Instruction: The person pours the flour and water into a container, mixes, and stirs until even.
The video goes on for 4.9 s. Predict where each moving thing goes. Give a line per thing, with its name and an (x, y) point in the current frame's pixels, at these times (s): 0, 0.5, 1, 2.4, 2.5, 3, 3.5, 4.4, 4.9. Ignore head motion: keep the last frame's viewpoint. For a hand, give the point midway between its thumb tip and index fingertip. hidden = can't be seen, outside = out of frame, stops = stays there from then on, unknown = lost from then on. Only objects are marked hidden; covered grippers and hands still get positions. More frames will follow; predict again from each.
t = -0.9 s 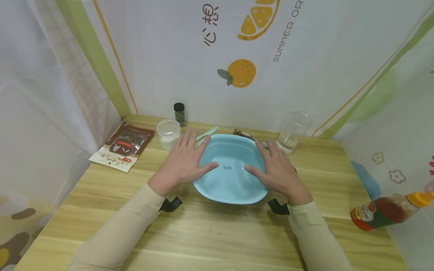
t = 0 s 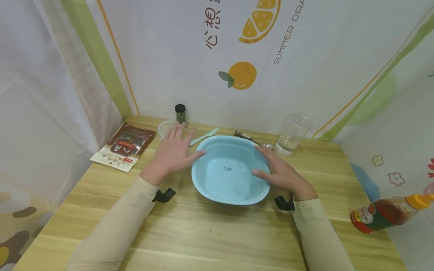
clear plastic jar of flour: (166, 131) (166, 131) (166, 131) (174, 136) (174, 135) (177, 133) (188, 129) (208, 134) (215, 135)
left hand: (199, 139) (181, 128) (174, 126) (171, 133) (171, 133) (173, 132) (185, 129) (199, 134) (205, 135)
right hand: (254, 160) (256, 161) (258, 162) (260, 166) stops

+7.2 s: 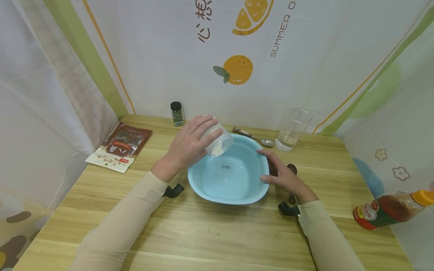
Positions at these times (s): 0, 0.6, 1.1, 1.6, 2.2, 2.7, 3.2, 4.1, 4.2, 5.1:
clear plastic jar of flour: (218, 140) (218, 139) (219, 139) (219, 139) (219, 140) (219, 140) (219, 141) (219, 141) (218, 141) (206, 136)
left hand: (215, 136) (216, 136) (217, 137) (218, 137) (220, 138) (220, 139) (220, 139) (219, 139) (218, 140) (203, 134)

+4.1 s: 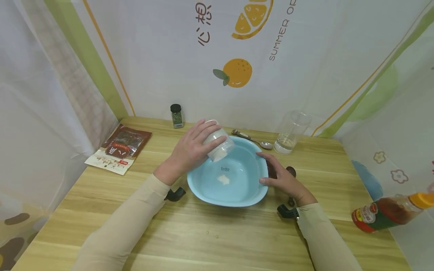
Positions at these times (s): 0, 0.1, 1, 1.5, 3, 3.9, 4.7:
clear plastic jar of flour: (218, 143) (218, 143) (206, 138) (188, 129) (166, 135) stops
left hand: (218, 142) (218, 142) (202, 136) (188, 130) (165, 132) (160, 127) (163, 117)

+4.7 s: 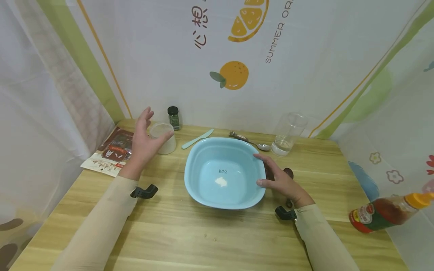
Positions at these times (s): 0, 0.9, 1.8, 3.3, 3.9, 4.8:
left hand: (160, 119) (192, 148) (193, 161) stops
right hand: (255, 168) (258, 165) (280, 150) (287, 131) (286, 132) (283, 137)

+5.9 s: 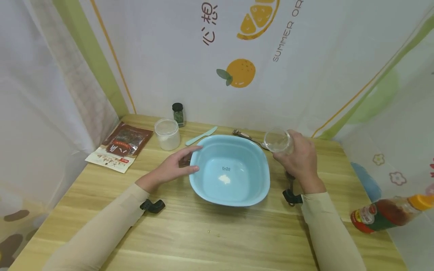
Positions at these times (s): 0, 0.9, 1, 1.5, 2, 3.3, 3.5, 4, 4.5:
tall clear drinking glass: (279, 142) (274, 145) stops
right hand: (283, 143) (277, 144) stops

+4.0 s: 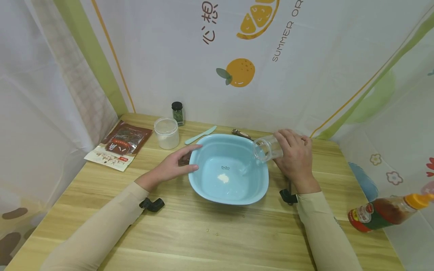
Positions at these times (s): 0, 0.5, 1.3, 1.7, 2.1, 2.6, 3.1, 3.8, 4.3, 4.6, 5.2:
tall clear drinking glass: (272, 148) (272, 147) (276, 143) (284, 143) (292, 141) (297, 136) stops
right hand: (273, 142) (273, 143) (279, 143) (286, 142) (290, 139) (293, 131) (293, 130) (293, 133) (295, 134) (298, 138) (305, 150)

